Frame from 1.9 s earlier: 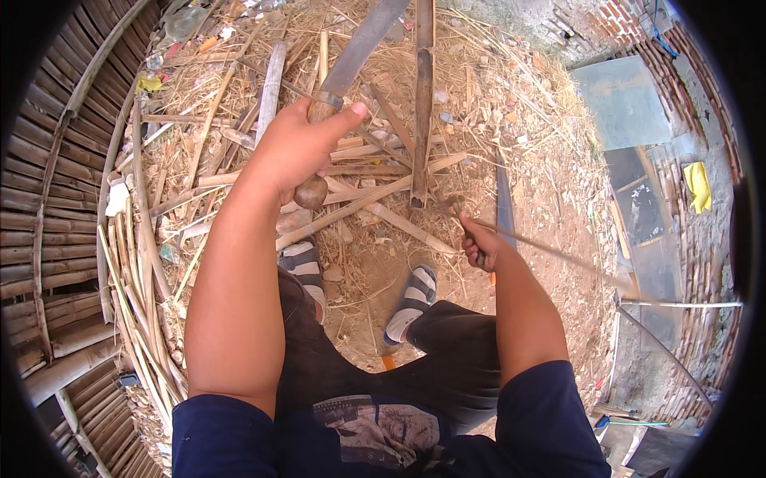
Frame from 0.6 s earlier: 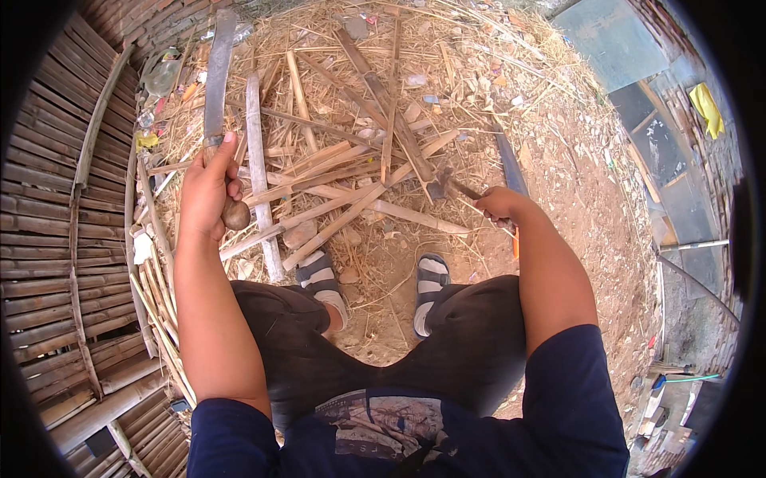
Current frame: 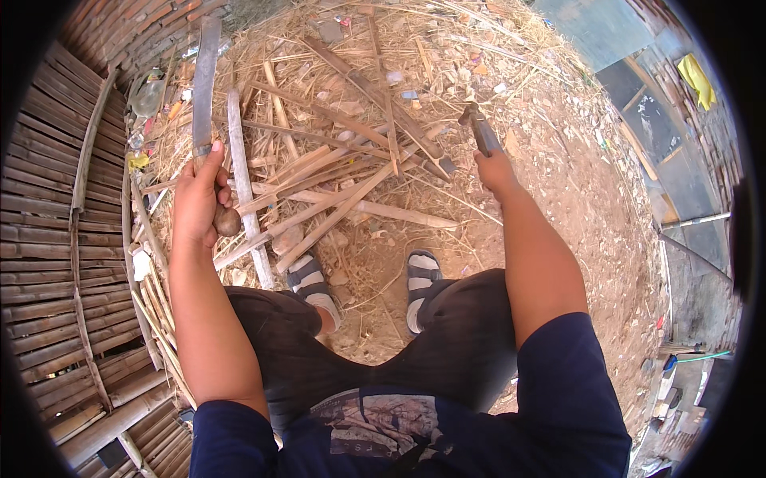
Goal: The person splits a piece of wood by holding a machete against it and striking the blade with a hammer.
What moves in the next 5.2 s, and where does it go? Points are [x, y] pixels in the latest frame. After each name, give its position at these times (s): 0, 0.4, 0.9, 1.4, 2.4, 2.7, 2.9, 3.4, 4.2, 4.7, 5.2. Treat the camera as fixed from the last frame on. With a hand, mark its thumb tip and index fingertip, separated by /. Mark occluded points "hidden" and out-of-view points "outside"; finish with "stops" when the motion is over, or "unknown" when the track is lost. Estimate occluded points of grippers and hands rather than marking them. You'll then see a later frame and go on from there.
machete with wooden handle: [203, 119] [213, 137] [223, 147] [159, 218] [207, 170] [234, 196] [324, 207] [407, 129] [388, 136] [329, 136] [415, 111]
hammer with dark handle: [478, 133] [488, 231] [486, 201] [458, 175] stops
wide grey split bamboo piece: [243, 185] [243, 185] [243, 185] [243, 185] [243, 185] [243, 185] [243, 185] [243, 185] [233, 192] [120, 192] [119, 187]
left hand: [217, 143]/[219, 161] [227, 162]/[227, 179] [227, 201]/[230, 215] [183, 290]/[194, 287] [204, 225]/[229, 223] [263, 263]/[280, 243] [362, 284]/[346, 256] [318, 275]/[305, 238] [242, 275]/[230, 278] [71, 245]/[48, 230] unknown
right hand: [473, 154]/[478, 163] [498, 248]/[499, 256] [494, 228]/[498, 221] [443, 374]/[441, 381] [485, 280]/[481, 285] [493, 230]/[487, 226] [384, 311]/[384, 263] [360, 282]/[353, 233] [419, 210]/[420, 207] [378, 208]/[384, 192] [452, 182]/[450, 171]

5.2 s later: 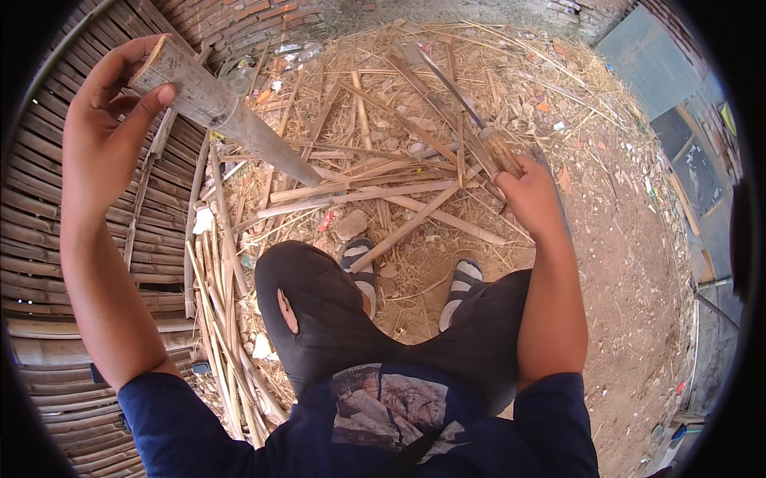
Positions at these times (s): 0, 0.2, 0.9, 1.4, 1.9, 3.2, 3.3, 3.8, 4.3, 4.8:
machete with wooden handle: [474, 117] [529, 110] [569, 121] [574, 99] [576, 103] [570, 106] [565, 106] [597, 109] [542, 111] [454, 104]
wide grey split bamboo piece: [233, 119] [280, 110] [474, 172] [496, 200] [487, 204] [497, 224] [501, 219] [490, 120] [505, 126] [505, 126]
left hand: [159, 89]/[159, 47] [185, 50]/outside [460, 139]/[491, 95] [477, 171]/[508, 127] [451, 170]/[475, 124] [440, 178]/[467, 133] [450, 163]/[476, 118] [480, 74]/[453, 8] [481, 111]/[438, 79] [471, 152]/[466, 156]
right hand: [497, 175]/[498, 170] [535, 168]/[535, 173] [562, 173]/[561, 180] [561, 153]/[551, 161] [561, 154]/[553, 159] [557, 161]/[557, 167] [554, 162]/[554, 167] [596, 191]/[578, 191] [545, 203]/[534, 196] [514, 170]/[538, 134]

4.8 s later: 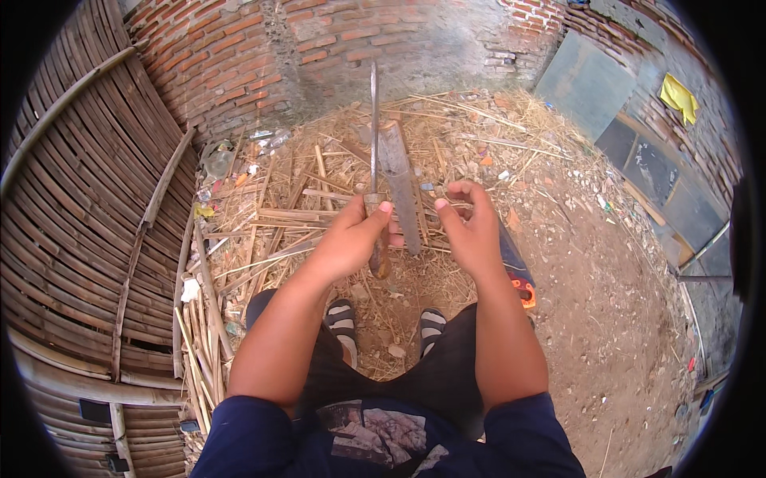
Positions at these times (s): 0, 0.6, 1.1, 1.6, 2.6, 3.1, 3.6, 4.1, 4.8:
machete with wooden handle: [373, 173] [339, 172] [334, 170] [336, 174] [340, 177] [315, 154] [300, 133] [343, 142] [365, 152]
hammer with dark handle: [463, 247] [463, 247] [463, 247] [463, 247] [463, 247] [463, 247] [466, 250] [494, 289] [534, 139]
wide grey split bamboo piece: [401, 182] [382, 176] [380, 179] [382, 181] [385, 182] [375, 174] [364, 174] [390, 161] [392, 197]
left hand: [387, 204]/[389, 209] [328, 205]/[347, 217] [315, 207]/[335, 219] [315, 215]/[333, 228] [315, 216]/[333, 229] [292, 195]/[309, 210] [287, 181]/[299, 199] [321, 178]/[330, 197] [341, 188]/[337, 211]
right hand: [426, 211]/[444, 181] [383, 189]/[395, 176] [376, 189]/[388, 179] [378, 194]/[391, 185] [383, 193]/[405, 176] [466, 232]/[471, 236] [451, 264]/[453, 262] [499, 299]/[500, 311] [564, 185]/[564, 188]

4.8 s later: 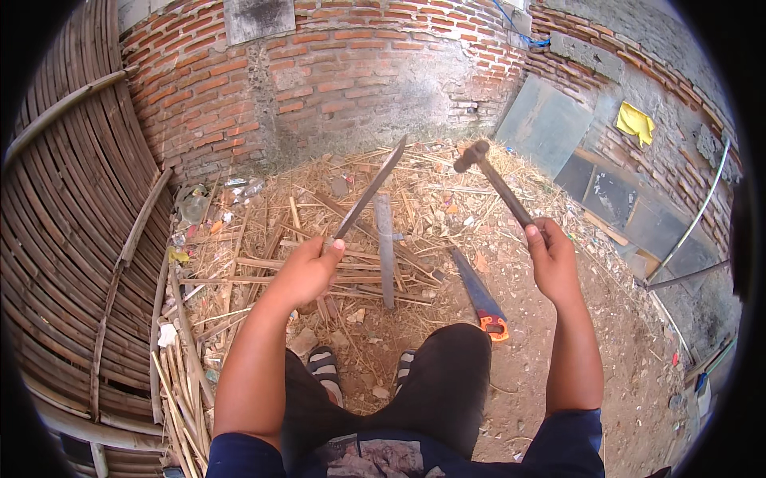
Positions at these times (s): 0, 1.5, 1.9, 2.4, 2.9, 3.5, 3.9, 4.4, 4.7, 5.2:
machete with wooden handle: [359, 208] [368, 220] [363, 212] [362, 220] [360, 224] [370, 227] [369, 226] [380, 233] [374, 232] [370, 234]
hammer with dark handle: [503, 191] [455, 134] [438, 194] [435, 172] [432, 175] [452, 144] [438, 189] [462, 173] [469, 178] [511, 136]
wide grey split bamboo piece: [387, 249] [389, 250] [386, 247] [387, 250] [386, 252] [391, 253] stops
left hand: [339, 241]/[333, 261] [356, 248]/[346, 269] [350, 244]/[344, 266] [348, 247]/[341, 270] [351, 248]/[341, 271] [356, 255]/[339, 273] [360, 252]/[343, 272] [364, 266]/[335, 283] [363, 273]/[332, 278] [358, 282]/[325, 281]
right hand: [530, 227]/[530, 229] [488, 182]/[488, 182] [472, 212]/[478, 217] [469, 201]/[473, 205] [471, 196]/[479, 202] [491, 184]/[490, 195] [465, 221]/[481, 229] [496, 212]/[499, 222] [495, 218]/[500, 220] [519, 200]/[516, 204]

